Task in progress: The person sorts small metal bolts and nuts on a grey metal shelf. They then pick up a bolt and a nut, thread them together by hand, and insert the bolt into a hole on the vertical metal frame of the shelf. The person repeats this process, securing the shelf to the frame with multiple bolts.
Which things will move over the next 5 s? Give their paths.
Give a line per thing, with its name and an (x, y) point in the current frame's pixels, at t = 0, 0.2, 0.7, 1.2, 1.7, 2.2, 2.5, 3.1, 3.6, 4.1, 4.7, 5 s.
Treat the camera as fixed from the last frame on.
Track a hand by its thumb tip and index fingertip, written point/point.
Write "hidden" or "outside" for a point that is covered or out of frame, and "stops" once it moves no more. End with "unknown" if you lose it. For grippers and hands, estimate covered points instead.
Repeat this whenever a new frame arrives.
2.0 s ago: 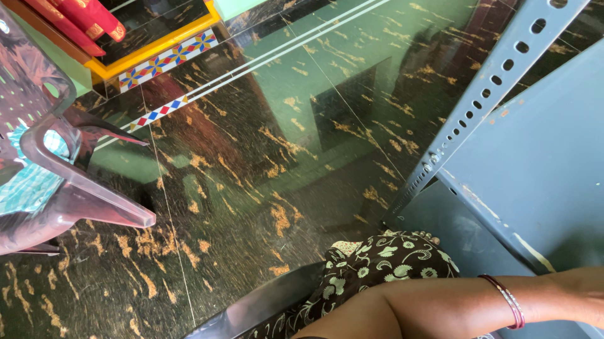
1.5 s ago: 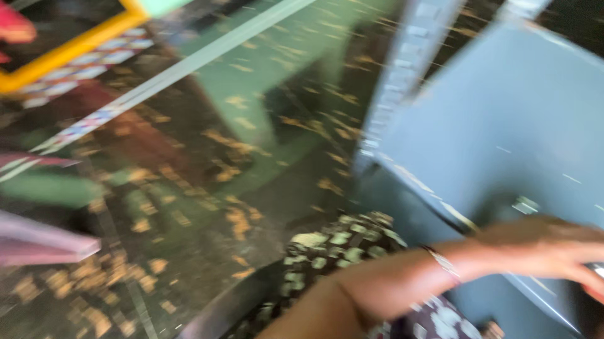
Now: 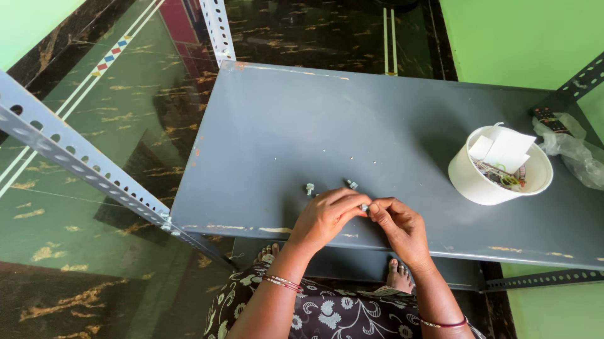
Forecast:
left hand: (364, 212)/(364, 196) (366, 213)/(363, 196) (364, 208)/(364, 194) (362, 204)/(358, 201) (362, 209)/(367, 187) (361, 206)/(362, 198) (366, 208)/(353, 207) (359, 210)/(367, 196) (365, 210)/(359, 206) (369, 211)/(357, 204) (359, 207)/(365, 195) (366, 208)/(352, 210)
right hand: (375, 209)/(370, 208) (375, 208)/(370, 208) (374, 209)/(369, 208) (369, 213)/(367, 209) (372, 211)/(371, 203) (370, 213)/(369, 205) (367, 216)/(367, 206) (374, 213)/(373, 201) (372, 219)/(372, 207) (375, 219)/(377, 204) (374, 213)/(375, 200) (368, 219)/(370, 207)

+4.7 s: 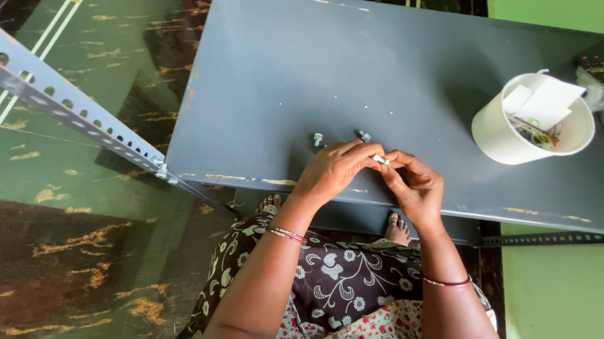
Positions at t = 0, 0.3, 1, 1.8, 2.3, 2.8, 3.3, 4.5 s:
small silver bolt: (381, 160) (381, 168) (379, 165) (377, 162) (375, 163) (307, 189) hidden (187, 154)
left hand: (370, 161)/(378, 148) (378, 162)/(362, 163) (381, 162)/(378, 152) (363, 145)/(356, 149) (329, 143)/(337, 130) (300, 195)/(294, 186) (239, 199)/(251, 198) (179, 158)/(193, 161)
right hand: (384, 169)/(386, 155) (378, 174)/(381, 162) (377, 173)/(381, 161) (379, 172)/(382, 161) (375, 174)/(378, 165) (310, 198)/(314, 188) (254, 217)/(262, 200) (249, 197)/(246, 190)

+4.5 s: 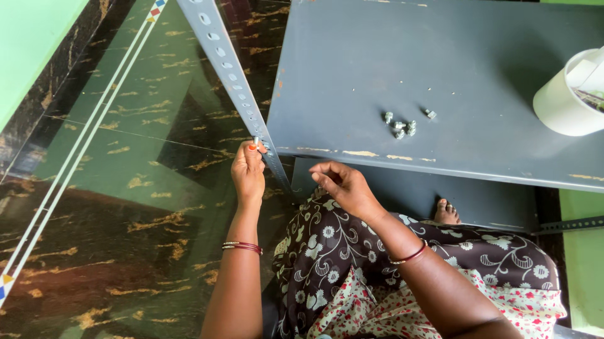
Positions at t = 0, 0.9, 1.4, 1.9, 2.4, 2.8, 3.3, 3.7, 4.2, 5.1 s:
small silver bolt: (257, 141) (250, 141) (248, 144) (250, 142) (246, 176) (275, 180) (316, 185) (297, 156) (237, 143) (244, 144)
left hand: (250, 145)/(261, 148) (245, 137)/(247, 145) (242, 150)/(249, 153) (251, 142)/(247, 145) (240, 160)/(245, 164) (304, 177)/(305, 159) (310, 181)/(303, 163) (263, 169)/(249, 153) (228, 157)/(221, 138) (240, 152)/(228, 138)
right hand: (316, 178)/(313, 172) (336, 185)/(332, 182) (333, 195)/(329, 192) (330, 201)/(327, 199) (327, 199)/(322, 196) (322, 201)/(319, 185) (317, 193)/(315, 177) (299, 155)/(294, 149) (244, 140)/(234, 135) (250, 140)/(240, 137)

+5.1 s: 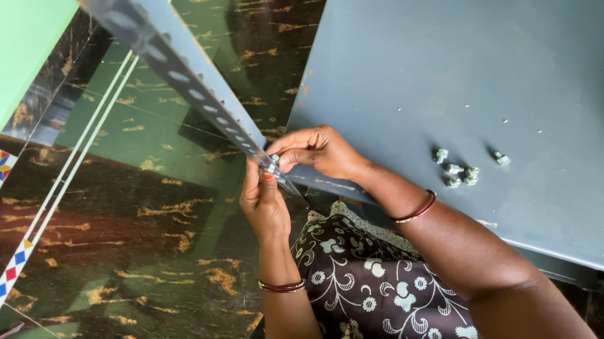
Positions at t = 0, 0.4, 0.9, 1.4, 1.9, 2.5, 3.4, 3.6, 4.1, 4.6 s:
small silver bolt: (274, 161) (272, 171) (273, 170) (270, 172) (266, 178) (267, 179) (269, 177) (269, 178) stops
right hand: (283, 158)/(270, 153) (283, 157)/(270, 153) (283, 158)/(272, 154) (283, 159)/(271, 155) (278, 163)/(268, 162) (275, 158)/(270, 160) (278, 166)/(264, 159) (278, 167)/(264, 159) (275, 166)/(265, 163) (275, 167)/(265, 168)

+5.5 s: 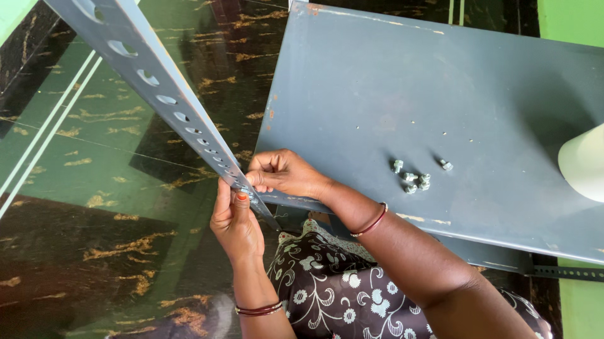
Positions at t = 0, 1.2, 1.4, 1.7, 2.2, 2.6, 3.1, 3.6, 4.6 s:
right hand: (247, 177)/(251, 183) (261, 144)/(260, 177) (261, 144)/(267, 182) (261, 145)/(262, 181) (256, 150)/(259, 182) (254, 159)/(261, 185) (252, 178)/(241, 179) (253, 178)/(240, 181) (249, 182)/(235, 182)

